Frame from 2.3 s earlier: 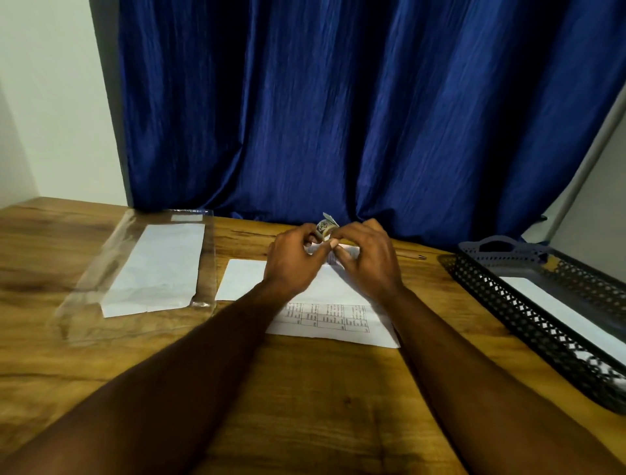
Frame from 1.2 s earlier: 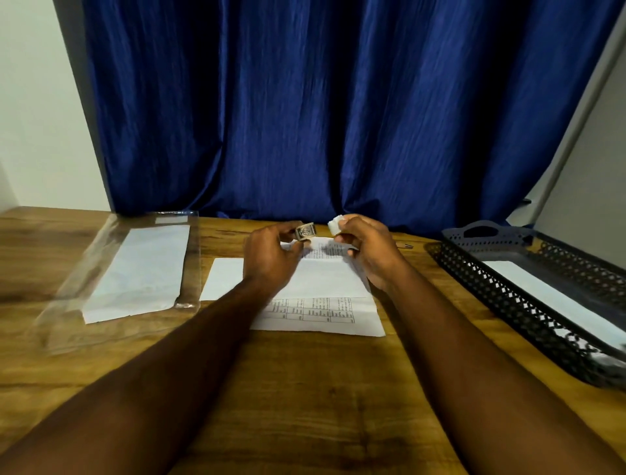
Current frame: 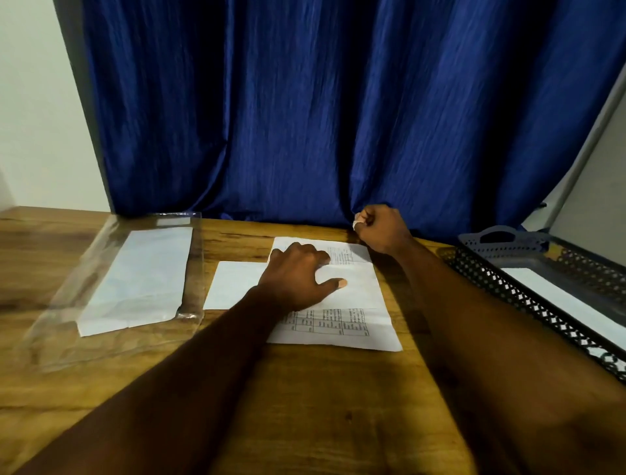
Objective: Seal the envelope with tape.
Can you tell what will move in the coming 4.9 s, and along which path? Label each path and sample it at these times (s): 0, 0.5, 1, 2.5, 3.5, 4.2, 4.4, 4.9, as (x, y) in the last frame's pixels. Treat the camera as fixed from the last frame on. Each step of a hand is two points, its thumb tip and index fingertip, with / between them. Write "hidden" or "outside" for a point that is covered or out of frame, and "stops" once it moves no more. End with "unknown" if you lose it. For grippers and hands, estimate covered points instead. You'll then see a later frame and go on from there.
white envelope: (256, 282) (256, 282) (294, 305) (282, 303) stops
left hand: (346, 277)/(329, 254) (346, 276)/(332, 250) (333, 271)/(328, 252) (315, 246)/(321, 256) (322, 241)/(320, 255) (325, 243)/(315, 261) (322, 239)/(315, 259) (327, 240)/(321, 254)
right hand: (360, 223)/(361, 228) (363, 228)/(363, 228) (361, 246)/(355, 241) (340, 258)/(328, 251) (333, 257)/(328, 250) (330, 260)/(324, 253) (325, 265)/(325, 257) (324, 252)/(327, 269)

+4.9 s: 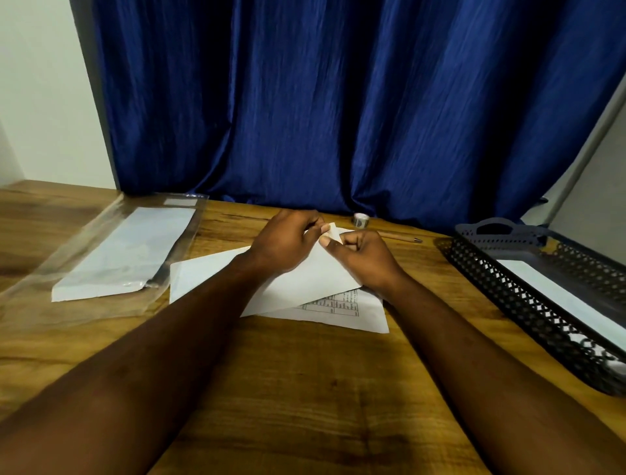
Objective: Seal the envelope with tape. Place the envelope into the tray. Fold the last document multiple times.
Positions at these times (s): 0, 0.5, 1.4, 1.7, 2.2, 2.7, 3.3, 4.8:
white envelope: (280, 280) (281, 278) (321, 222) (322, 197) (316, 220) (338, 226) (474, 207) (564, 300)
stamp-like piece of tape: (327, 233) (326, 232) (381, 213) (385, 213) (357, 264) (361, 287) (494, 274) hidden
left hand: (325, 223)/(318, 237) (324, 219)/(317, 233) (318, 210)/(301, 192) (310, 199)/(291, 222) (295, 209)/(296, 208) (312, 210)/(313, 224) (424, 209)/(428, 238) (425, 222)/(411, 245)
right hand: (322, 235)/(324, 251) (326, 238)/(318, 242) (378, 223)/(373, 215) (378, 224)/(374, 215) (370, 216)/(356, 223) (353, 227)/(351, 225) (515, 218)/(505, 217) (443, 247)/(439, 250)

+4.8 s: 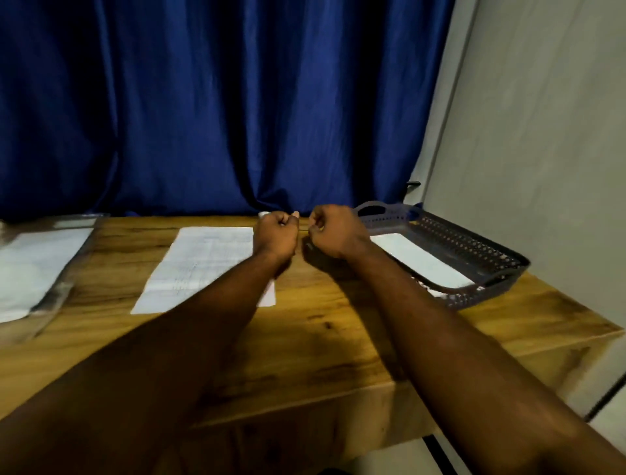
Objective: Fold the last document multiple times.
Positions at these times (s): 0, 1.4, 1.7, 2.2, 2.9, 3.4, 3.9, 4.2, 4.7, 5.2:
printed paper document: (207, 264) (191, 260) (191, 259) (190, 270) (193, 271) (203, 266) (197, 269) (194, 258) (193, 246) (191, 249)
left hand: (297, 211)/(292, 232) (175, 236)/(173, 216) (171, 241)/(176, 236) (208, 249)/(191, 250) (208, 247)/(204, 232) (214, 250)/(205, 238) (216, 255)/(209, 233) (207, 254)/(206, 229) (193, 234)/(199, 233) (204, 254)/(198, 252)
right hand: (314, 229)/(312, 232) (226, 248)/(238, 232) (235, 244)/(247, 197) (242, 248)/(234, 248) (209, 246)/(214, 234) (242, 242)/(259, 230) (216, 257)/(237, 226) (218, 254)/(232, 224) (250, 234)/(241, 230) (233, 244)/(239, 249)

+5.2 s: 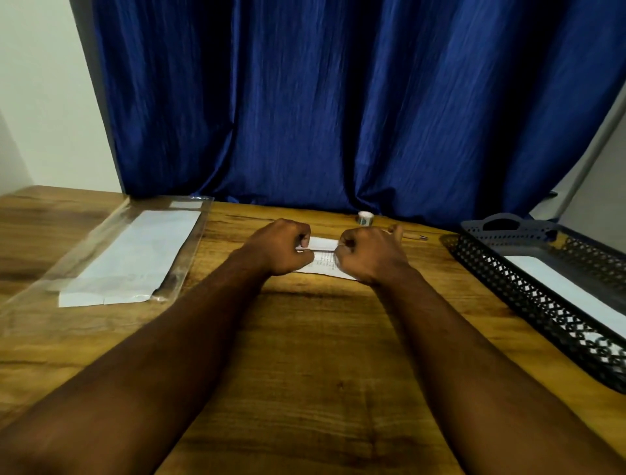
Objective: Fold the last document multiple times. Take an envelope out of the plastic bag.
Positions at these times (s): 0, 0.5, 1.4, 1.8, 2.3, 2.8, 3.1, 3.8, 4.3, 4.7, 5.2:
printed paper document: (324, 258) (311, 257) (323, 253) (325, 243) (325, 246) (310, 245) (325, 246) (318, 248) (296, 255) (282, 282) (282, 282)
clear plastic bag: (120, 266) (120, 266) (120, 266) (120, 266) (120, 266) (120, 266) (120, 266) (120, 266) (120, 266) (152, 269) (144, 262)
left hand: (311, 254)/(304, 250) (308, 246)/(305, 248) (317, 254)/(304, 229) (312, 247)/(307, 216) (312, 248)/(302, 249) (304, 243)/(304, 228) (312, 245)/(291, 226) (296, 235)/(270, 212) (234, 261)/(188, 232) (183, 268)/(181, 273) (131, 302)/(160, 269)
right hand: (340, 246)/(344, 253) (317, 248)/(320, 234) (328, 252)/(351, 231) (330, 250)/(353, 224) (350, 240)/(352, 253) (306, 247)/(309, 232) (347, 246)/(359, 234) (347, 241)/(350, 242) (317, 263)/(315, 263) (217, 287)/(213, 285) (181, 293)/(169, 286)

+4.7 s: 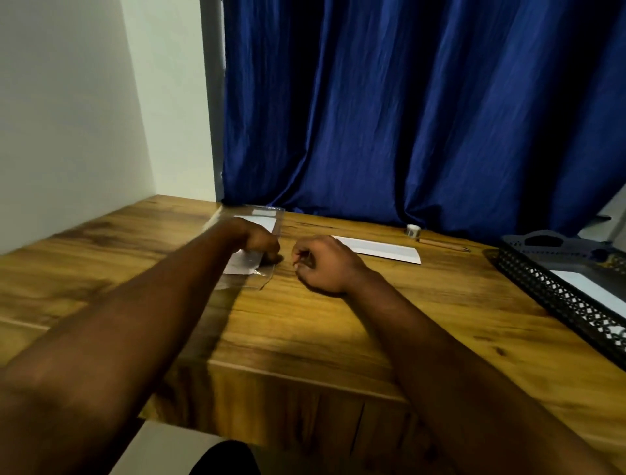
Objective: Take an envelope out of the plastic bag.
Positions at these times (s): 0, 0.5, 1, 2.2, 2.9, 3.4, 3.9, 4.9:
white envelope: (248, 253) (248, 253) (248, 253) (240, 240) (232, 251) (239, 226) (312, 216) (351, 226)
clear plastic bag: (248, 255) (241, 250) (240, 248) (227, 246) (226, 239) (216, 238) (230, 244) (223, 243)
left hand: (274, 254)/(271, 258) (238, 275)/(254, 256) (237, 257)/(247, 256) (228, 263)/(245, 253) (228, 262)/(240, 252) (235, 250)/(237, 244) (243, 244)/(239, 248) (279, 231)/(259, 245)
right hand: (300, 268)/(297, 267) (276, 269)/(268, 264) (240, 263)/(249, 259) (252, 264)/(243, 252) (247, 256)/(238, 256) (275, 187)/(266, 194) (390, 195)/(376, 193) (410, 223)/(404, 224)

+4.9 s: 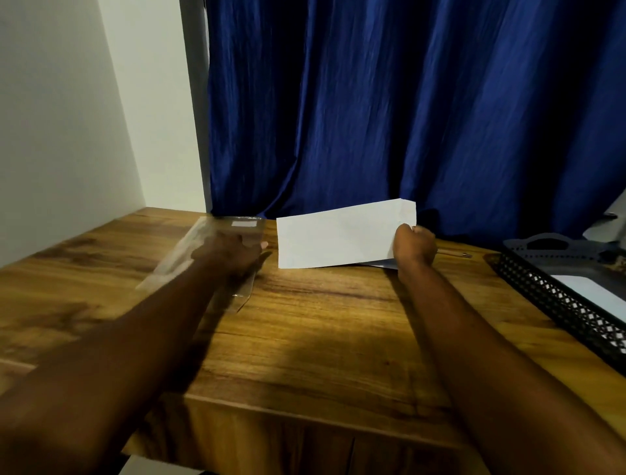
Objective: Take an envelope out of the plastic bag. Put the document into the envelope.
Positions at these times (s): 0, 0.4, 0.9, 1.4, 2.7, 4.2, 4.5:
printed paper document: (381, 263) hidden hidden hidden (379, 252) (394, 252) (399, 224)
white envelope: (344, 235) (345, 239) (341, 241) (308, 246) (294, 250) stops
left hand: (268, 243)/(248, 258) (272, 251)/(241, 244) (362, 273)/(349, 207) (364, 272)/(361, 208) (351, 270)/(352, 218) (355, 269)/(356, 209) (352, 266)/(347, 207)
right hand: (406, 230)/(400, 231) (405, 236)/(401, 236) (375, 232)/(372, 235) (369, 241)/(367, 234) (359, 258)/(370, 240) (379, 265)/(399, 239) (391, 223)/(403, 229)

